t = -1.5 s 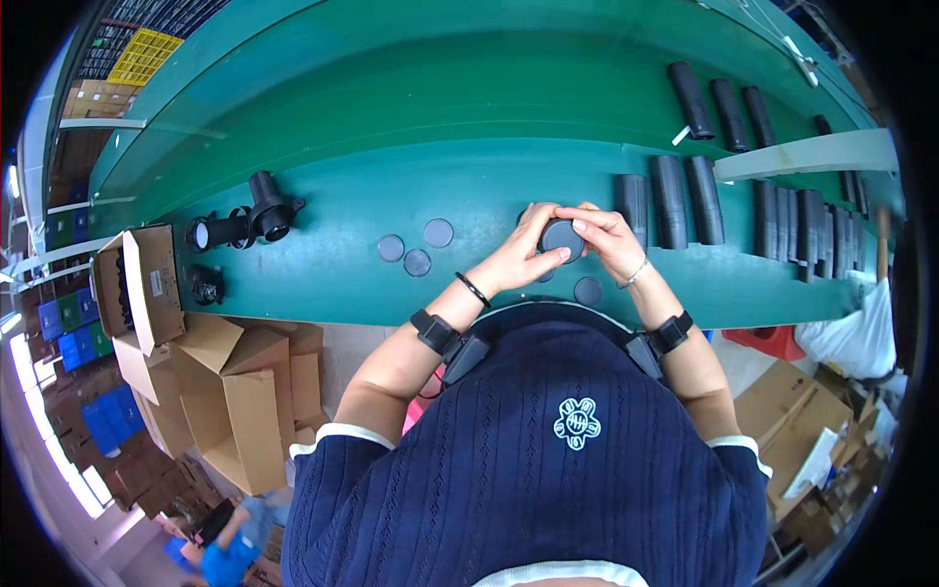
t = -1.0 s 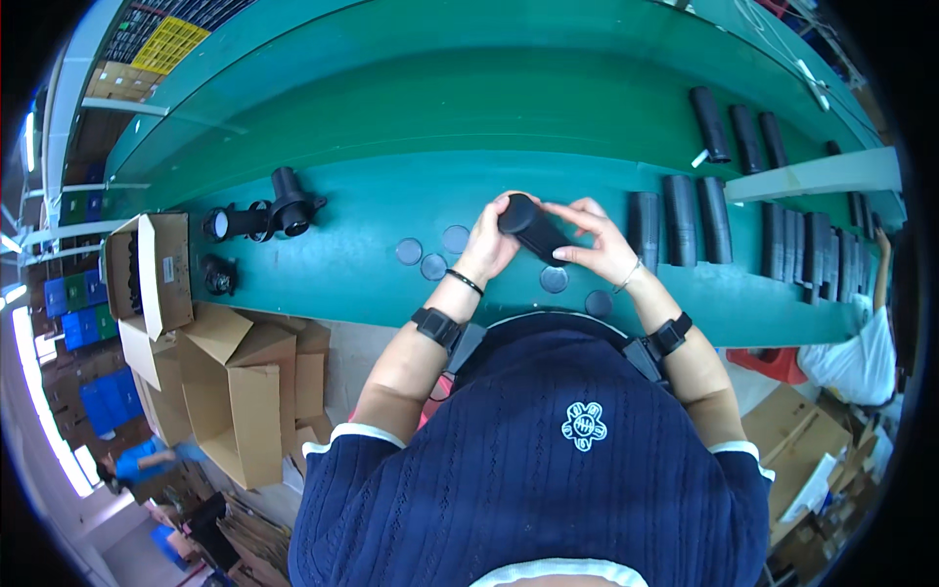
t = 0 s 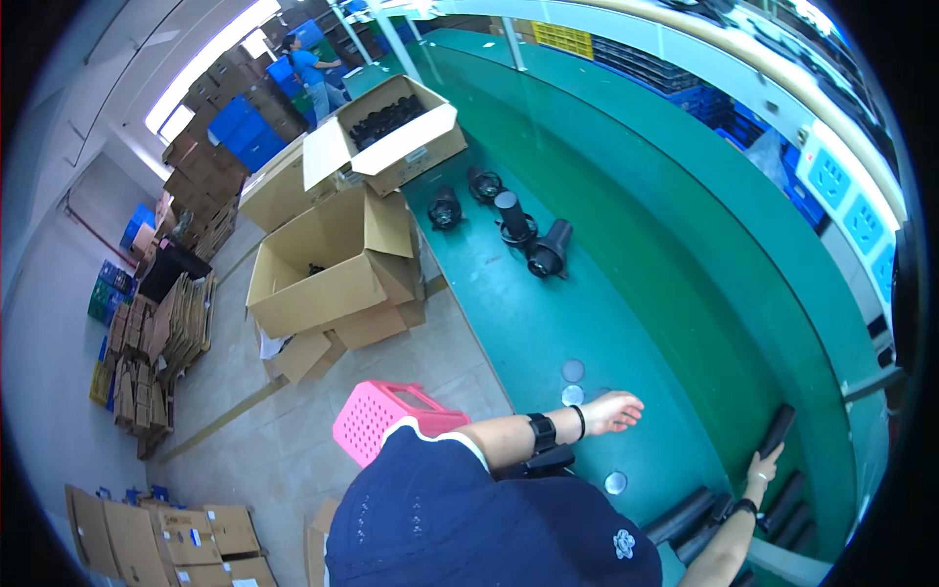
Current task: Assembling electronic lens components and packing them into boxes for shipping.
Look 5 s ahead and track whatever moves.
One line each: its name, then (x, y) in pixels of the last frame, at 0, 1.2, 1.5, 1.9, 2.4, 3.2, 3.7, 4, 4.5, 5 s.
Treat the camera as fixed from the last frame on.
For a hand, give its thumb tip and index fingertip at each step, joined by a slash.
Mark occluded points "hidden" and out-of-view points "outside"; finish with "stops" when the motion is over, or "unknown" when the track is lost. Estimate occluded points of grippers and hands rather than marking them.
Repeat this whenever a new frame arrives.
black plastic tube: (776, 433) (785, 464) stops
black plastic tube: (678, 515) (700, 507) (677, 460) (670, 441) (668, 446) (691, 441) (784, 444) (787, 469) stops
black plastic tube: (701, 536) (701, 536) (701, 536) (701, 536) (701, 536) (701, 536) (701, 536) (712, 516) (672, 458) (668, 461)
left hand: (640, 402)/(642, 407) (792, 434)/(805, 405) (694, 456)/(695, 417) (650, 459)/(677, 423) (646, 448)/(659, 431) (664, 407)/(676, 404) (642, 403)/(643, 408) (645, 406)/(646, 413) (659, 474)/(684, 444) (658, 478)/(680, 447)
right hand: (761, 456)/(786, 443) (672, 516)/(716, 508) (653, 488)/(703, 461) (685, 445)/(684, 427) (660, 459)/(665, 440) (648, 449)/(677, 419) (747, 440)/(771, 439) (700, 513)/(738, 494) (679, 480)/(693, 463) (678, 471)/(683, 450)

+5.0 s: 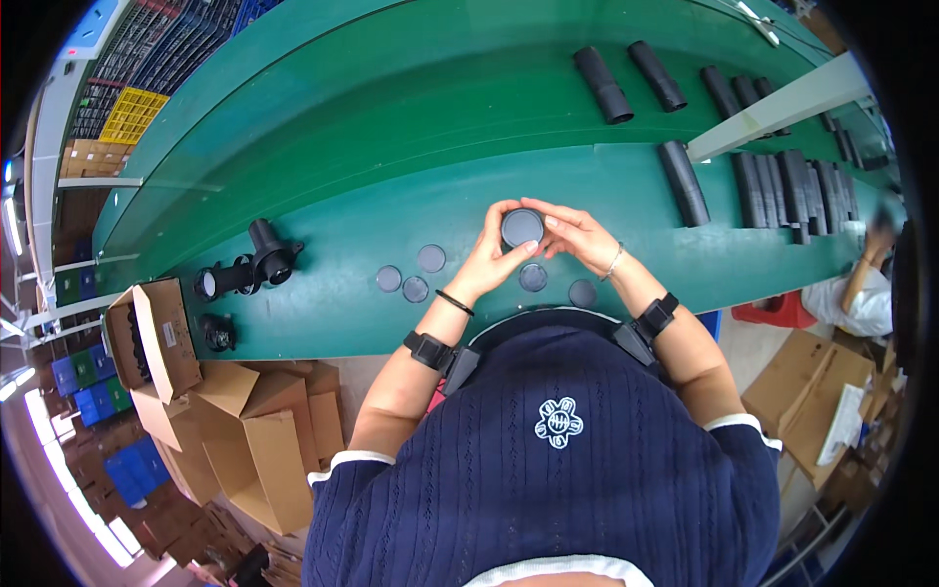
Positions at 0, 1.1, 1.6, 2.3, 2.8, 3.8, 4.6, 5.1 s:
black plastic tube: (522, 230) (543, 210) (585, 194) (588, 193) (598, 152) (559, 97) stops
black plastic tube: (684, 183) (684, 183) (684, 183) (684, 183) (684, 183) (555, 206) (539, 206) (542, 218)
left hand: (539, 248)/(520, 204) (524, 217)/(507, 178) (523, 159)/(555, 168) (530, 168)/(551, 162) (560, 155)/(547, 141) (566, 232)/(553, 184) (549, 225)/(539, 188) (549, 242)/(542, 194)
right hand: (544, 221)/(525, 202) (525, 202)/(510, 190) (570, 254)/(576, 201) (587, 239)/(594, 189) (576, 204)/(592, 157) (582, 199)/(566, 180) (552, 212)/(541, 184) (540, 245)/(544, 190)

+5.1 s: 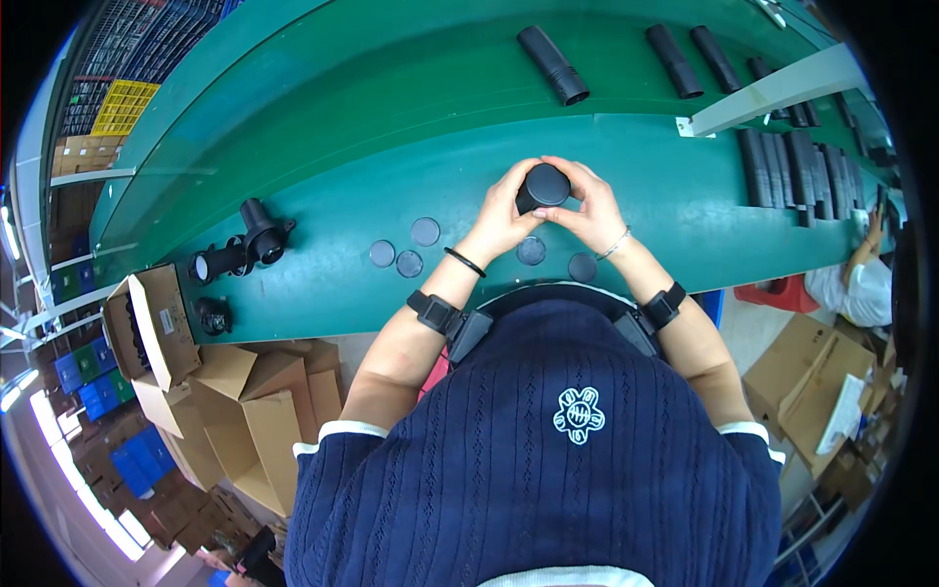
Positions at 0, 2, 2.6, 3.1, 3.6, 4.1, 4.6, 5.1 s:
black plastic tube: (543, 188) (515, 198) (535, 191) (537, 54) (551, 62) (551, 62) (551, 62) hidden
left hand: (551, 214)/(543, 163) (483, 173)/(512, 171) (547, 202)/(526, 144) (457, 200)/(452, 186) (458, 220)/(464, 216) (587, 351)/(590, 355) (576, 475)/(573, 474) (585, 427)/(584, 424)
right hand: (542, 216)/(545, 159) (533, 249)/(530, 169) (558, 239)/(534, 191) (555, 90)/(561, 58) (652, 278)/(651, 270) (494, 452)/(491, 450) (488, 479)/(489, 478) (542, 462)/(533, 458)

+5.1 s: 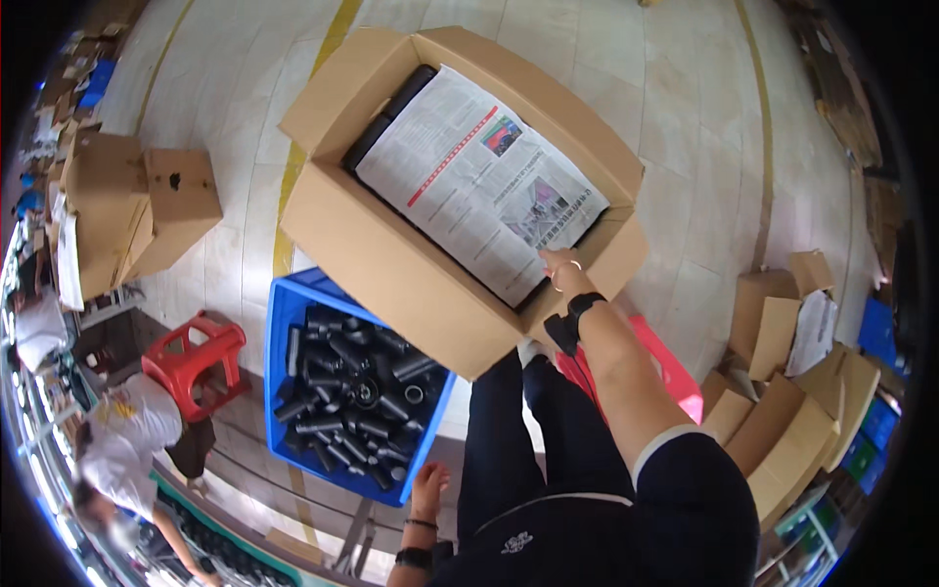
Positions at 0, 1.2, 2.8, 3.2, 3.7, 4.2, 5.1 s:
newspaper sheet: (481, 179) (844, 279) (797, 309) (824, 320) (803, 330) (822, 334) hidden
left hand: (445, 462)/(447, 460) (554, 328)/(550, 328) (830, 210)/(826, 207) (832, 205)/(827, 203) (809, 187)/(803, 184) (804, 229)/(798, 227) (700, 316)/(699, 304)
right hand: (549, 248)/(561, 252) (831, 342)/(821, 346) (771, 346)/(763, 339) (814, 312)/(824, 314) (793, 314)/(800, 318) (801, 314)/(804, 313) (767, 24)/outside

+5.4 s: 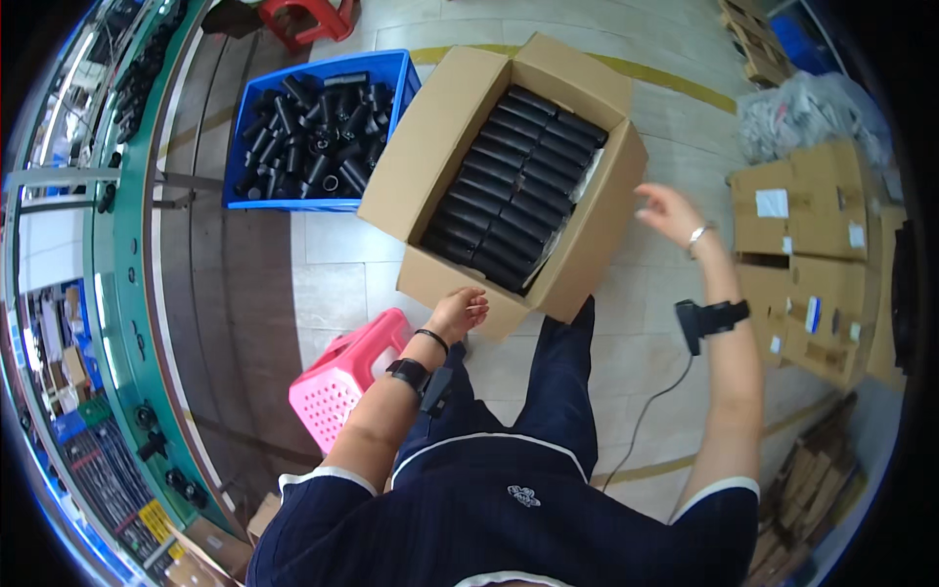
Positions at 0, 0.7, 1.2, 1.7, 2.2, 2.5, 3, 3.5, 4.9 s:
bunch of black plastic tubes: (519, 238) (526, 233) (525, 235) (526, 236) (533, 234) (530, 232) (529, 230) (517, 221) (147, 280)
left hand: (478, 289)/(483, 290) (494, 265)/(483, 287) (503, 270)/(484, 279) (520, 254)/(499, 265) (517, 251)/(510, 258) (520, 242)/(517, 243) (523, 242)/(525, 241) (502, 232)/(510, 227) (157, 292)/(175, 278)
right hand: (648, 214)/(645, 191) (554, 194)/(555, 176) (549, 185)/(544, 173) (544, 204)/(549, 184) (553, 217)/(544, 204) (551, 219)/(542, 214) (557, 218)/(542, 226) (559, 209)/(540, 216) (184, 240)/(193, 254)

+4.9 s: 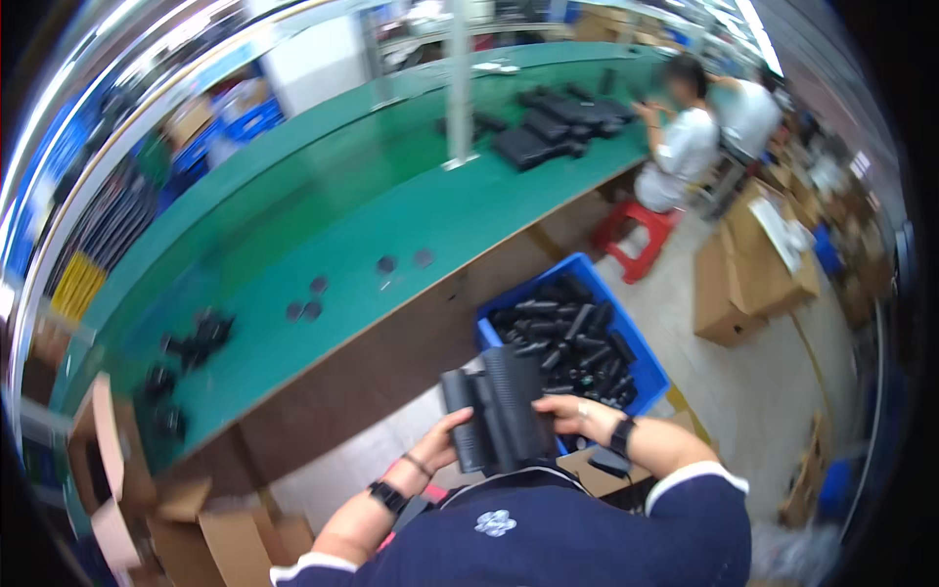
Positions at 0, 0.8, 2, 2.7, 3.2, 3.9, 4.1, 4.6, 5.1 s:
bunch of black plastic tubes: (497, 411) (371, 222) (376, 224) (370, 220) stops
round dark lens disc: (386, 264) (386, 264) (386, 264) (381, 269) (359, 281) (353, 280) (344, 279) (322, 275) (322, 275)
left hand: (470, 408)/(486, 410) (341, 229)/(364, 237) (344, 249)/(329, 255) (328, 264)/(317, 262) (320, 319)/(310, 300) (321, 318)/(308, 303) (319, 325)/(292, 296) (304, 320)/(278, 299) (280, 331)/(263, 321)
right hand: (532, 405)/(514, 410) (394, 219)/(385, 234) (420, 213)/(433, 205) (417, 288)/(397, 270) (399, 305)/(371, 277) (365, 305)/(362, 303) (329, 312)/(328, 304) (357, 300)/(353, 299) (469, 383)/(469, 385)

